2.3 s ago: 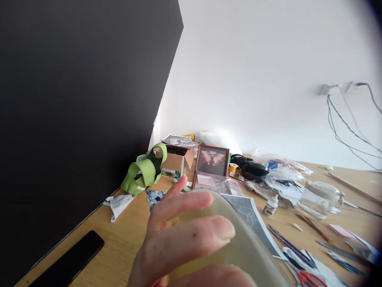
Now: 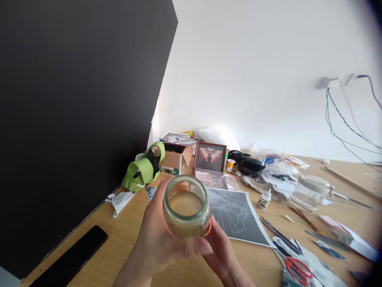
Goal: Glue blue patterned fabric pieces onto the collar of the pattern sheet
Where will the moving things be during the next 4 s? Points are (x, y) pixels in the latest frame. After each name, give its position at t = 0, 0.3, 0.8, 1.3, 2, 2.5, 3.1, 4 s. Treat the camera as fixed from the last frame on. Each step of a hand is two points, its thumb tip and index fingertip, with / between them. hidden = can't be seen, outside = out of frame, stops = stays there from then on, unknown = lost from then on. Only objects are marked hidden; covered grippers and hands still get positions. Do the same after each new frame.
glass bottle of yellow drink: hidden (186, 217) (200, 257) (197, 254) (192, 250) (195, 255) stops
green and orange bottle lid: hidden (218, 206) (214, 227) (212, 245) (199, 228) (200, 229) (202, 232) (202, 233)

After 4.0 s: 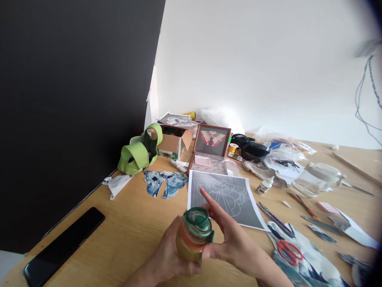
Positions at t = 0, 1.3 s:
glass bottle of yellow drink: (190, 246) (191, 262)
green and orange bottle lid: (197, 227) (199, 242)
left hand: (205, 273)/(196, 229) outside/(206, 237)
right hand: (211, 256)/(203, 190) (227, 264)/(204, 197)

